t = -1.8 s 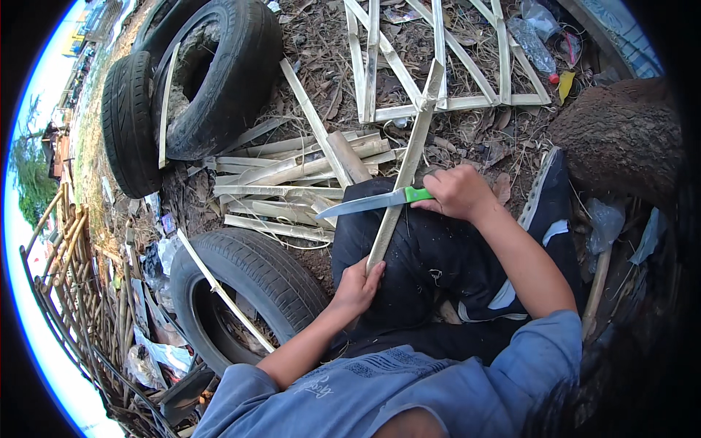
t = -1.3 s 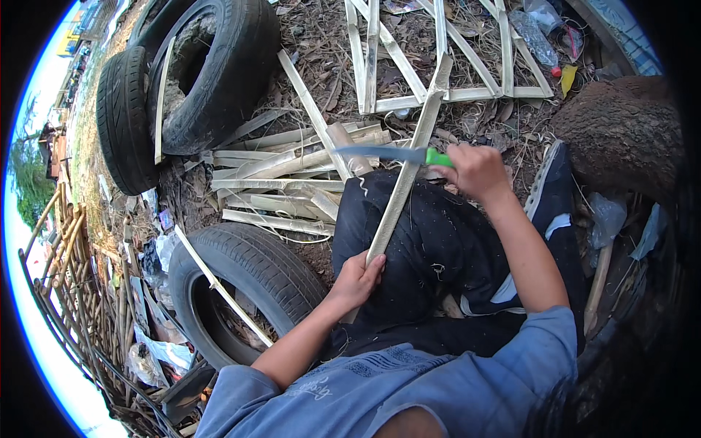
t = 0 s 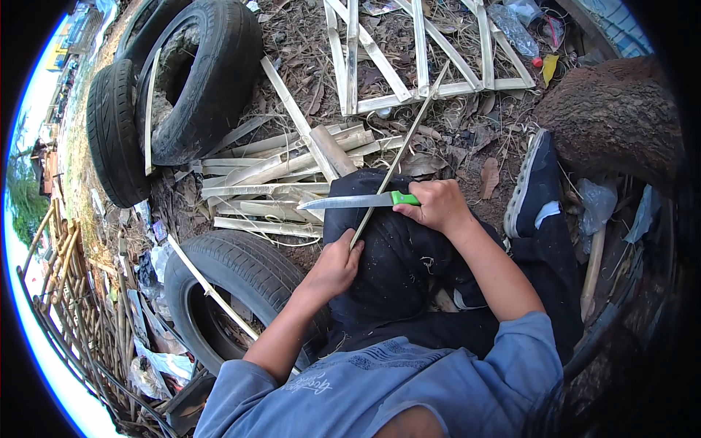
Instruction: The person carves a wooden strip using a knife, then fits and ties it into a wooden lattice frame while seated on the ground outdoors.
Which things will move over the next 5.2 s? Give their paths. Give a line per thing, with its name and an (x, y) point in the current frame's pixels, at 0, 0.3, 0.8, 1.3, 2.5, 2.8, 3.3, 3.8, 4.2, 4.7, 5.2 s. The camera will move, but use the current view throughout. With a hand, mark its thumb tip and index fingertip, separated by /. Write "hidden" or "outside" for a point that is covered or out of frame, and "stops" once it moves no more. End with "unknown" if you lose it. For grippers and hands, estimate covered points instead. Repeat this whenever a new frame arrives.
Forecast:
knife with green handle: (372, 200) (439, 104) (433, 95) (383, 161) (383, 193) (479, 103) (444, 134) (443, 132) (462, 112) (441, 113) (421, 149)
long flat bamboo strip: (387, 181) (386, 180) (385, 172) (384, 173) (390, 173) (400, 166) (405, 176) (402, 171) (411, 168) (404, 172) (404, 168)
right hand: (393, 208)/(422, 202) (450, 122)/(464, 141) (447, 117)/(465, 133) (416, 161)/(438, 156) (407, 193)/(431, 189) (482, 123)/(491, 131) (458, 167)/(462, 171) (459, 164)/(464, 169) (474, 145)/(475, 155) (453, 141)/(461, 153) (439, 176)/(446, 181)

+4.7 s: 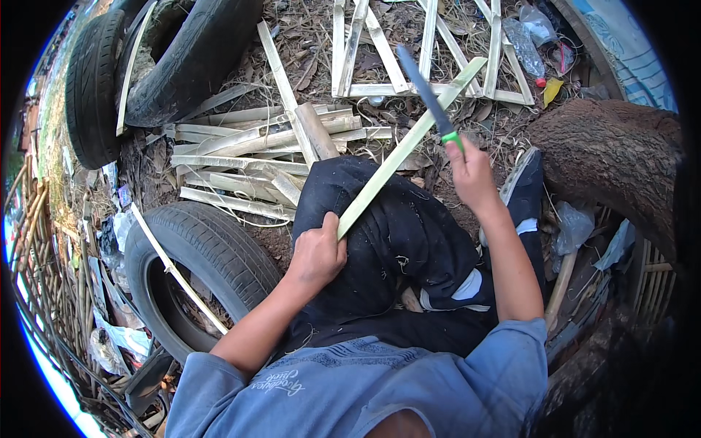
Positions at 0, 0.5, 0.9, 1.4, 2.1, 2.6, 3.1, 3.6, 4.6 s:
knife with green handle: (438, 113) (411, 146) (392, 170) (400, 160) (368, 192) (367, 192) (365, 194) (368, 211) (340, 249)
long flat bamboo strip: (389, 166) (389, 162) (383, 158) (384, 159) (381, 157) (368, 188) (369, 182) (386, 163) (387, 156)
left hand: (339, 236)/(332, 228) (340, 233)/(331, 227) (339, 227)/(331, 222) (341, 227)/(334, 221) (340, 225)/(332, 216) (309, 286)/(282, 226) (294, 279)/(281, 271) (307, 265)/(301, 255) (313, 261)/(305, 253)
right hand: (446, 144)/(451, 157) (426, 177)/(431, 182) (407, 195)/(417, 199) (409, 193)/(413, 198) (391, 211)/(398, 211) (386, 215)/(398, 215) (386, 220)/(397, 223) (386, 236)/(397, 239) (360, 267)/(376, 266)

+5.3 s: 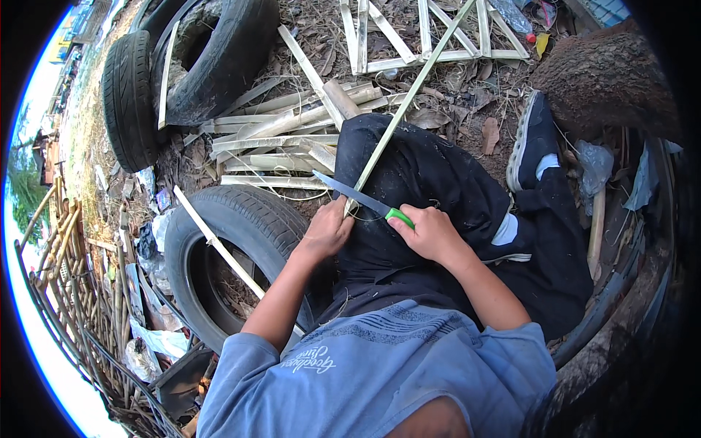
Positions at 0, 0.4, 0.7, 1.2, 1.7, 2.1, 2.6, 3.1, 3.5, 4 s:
knife with green handle: (373, 204) (377, 202) (390, 186) (374, 173) (362, 153) (357, 169) (366, 170) (391, 112) (374, 141) (387, 86)
long flat bamboo strip: (402, 109) (395, 113) (389, 108) (391, 111) (399, 105) (394, 103) (394, 115) (393, 128) (396, 124) (383, 115)
left hand: (349, 217)/(347, 206) (348, 217)/(346, 206) (347, 217)/(351, 224) (367, 211)/(364, 229) (368, 205)/(366, 228) (372, 209)/(370, 230) (375, 208)/(375, 229) (372, 232)/(372, 252) (365, 226)/(371, 240) (347, 210)/(349, 211)
right hand: (393, 217)/(409, 222) (396, 220)/(407, 224) (402, 211)/(410, 218) (404, 185)/(412, 185) (386, 159)/(405, 162) (381, 178)/(406, 171) (390, 177)/(412, 167) (407, 130)/(427, 133) (391, 153)/(412, 149) (381, 130)/(389, 130)

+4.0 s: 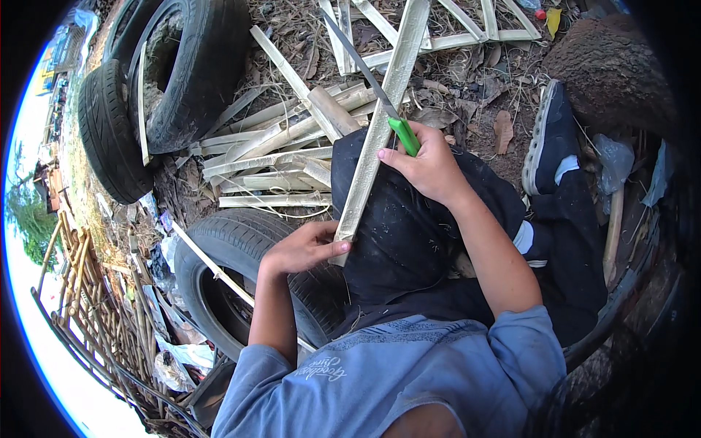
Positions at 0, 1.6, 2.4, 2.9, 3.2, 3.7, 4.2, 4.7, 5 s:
knife with green handle: (382, 96) (431, 84) (404, 92) (415, 105) (422, 91) (428, 74) (416, 94) (408, 97) (394, 116)
long flat bamboo strip: (380, 130) (381, 150) (390, 137) (396, 137) (390, 134) (391, 133) (390, 133) (386, 133) (379, 141)
left hand: (350, 245)/(353, 237) (366, 211)/(362, 209) (366, 209)/(360, 212) (363, 206)/(363, 208) (362, 205)/(362, 208) (363, 208)/(360, 215) (364, 203)/(361, 208) (364, 203)/(358, 213) (361, 207)/(353, 214)
right hand: (380, 153)/(388, 149) (433, 116)/(453, 124) (436, 107)/(441, 109) (441, 124)/(444, 121) (448, 114)/(450, 112) (452, 104)/(452, 103) (438, 132)/(443, 132) (431, 132)/(433, 132) (418, 142)/(422, 142)

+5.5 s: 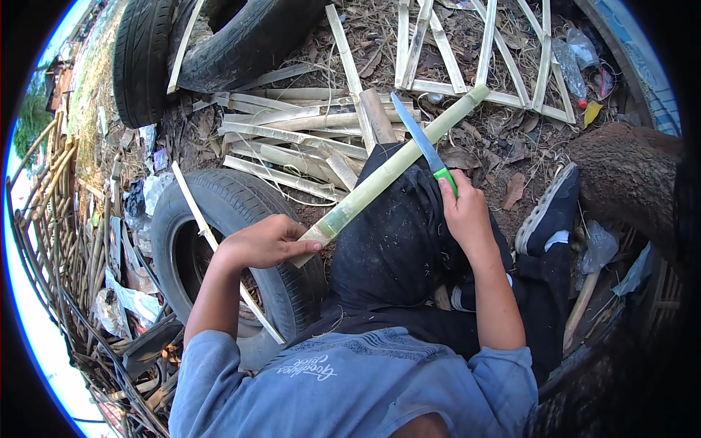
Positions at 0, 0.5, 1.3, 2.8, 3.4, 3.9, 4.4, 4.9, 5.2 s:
knife with green handle: (427, 150) (448, 157) (474, 144) (477, 122) (422, 171) (414, 177) (417, 172) (411, 179) (413, 178)
long flat bamboo strip: (394, 166) (432, 156) (446, 147) (445, 140) (453, 134) (451, 132) (443, 136) (443, 139) (438, 139)
left hand: (324, 249)/(309, 246) (344, 222)/(335, 217) (366, 211)/(356, 206) (367, 207)/(360, 200) (370, 206)/(361, 199) (372, 205)/(361, 200) (375, 204)/(365, 198) (378, 201)/(365, 197) (370, 202)/(361, 196)
right hand: (444, 180)/(447, 182) (469, 186)/(469, 185) (490, 176)/(490, 175) (482, 170)/(483, 171) (451, 192)/(454, 187) (442, 203)/(442, 199) (436, 206)/(437, 205) (427, 213)/(427, 213) (429, 211)/(426, 214)

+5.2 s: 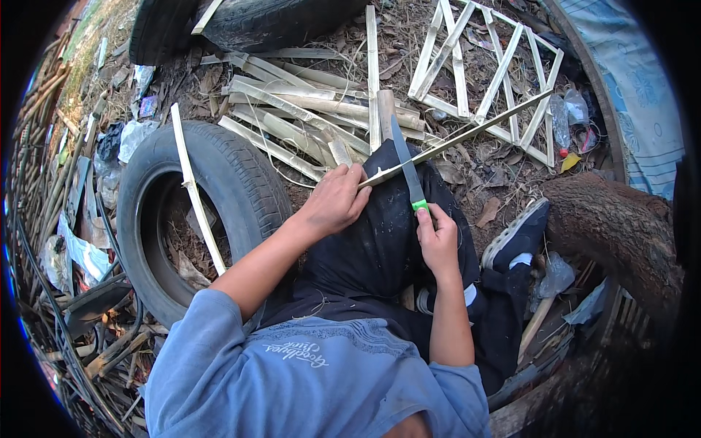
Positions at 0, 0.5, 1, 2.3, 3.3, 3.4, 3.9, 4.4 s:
knife with green handle: (411, 176) (400, 184) (411, 183) (399, 192) (474, 144) (478, 148) (460, 151) (402, 185)
long flat bamboo strip: (444, 147) (444, 150) (446, 149) (447, 149) (445, 150) (448, 152) (447, 160) (440, 141)
left hand: (370, 188)/(361, 182) (368, 190)/(363, 181) (373, 187)/(368, 181) (377, 187)/(369, 184) (351, 212)/(360, 202) (355, 225)/(361, 198) (386, 221)/(359, 207) (393, 203)/(366, 194)
right hand: (420, 208)/(415, 212) (415, 216)/(411, 218) (414, 216)/(405, 221) (405, 220)/(398, 224) (433, 154)/(449, 158) (434, 157)/(449, 160) (435, 181)/(445, 178) (414, 202)/(432, 210)

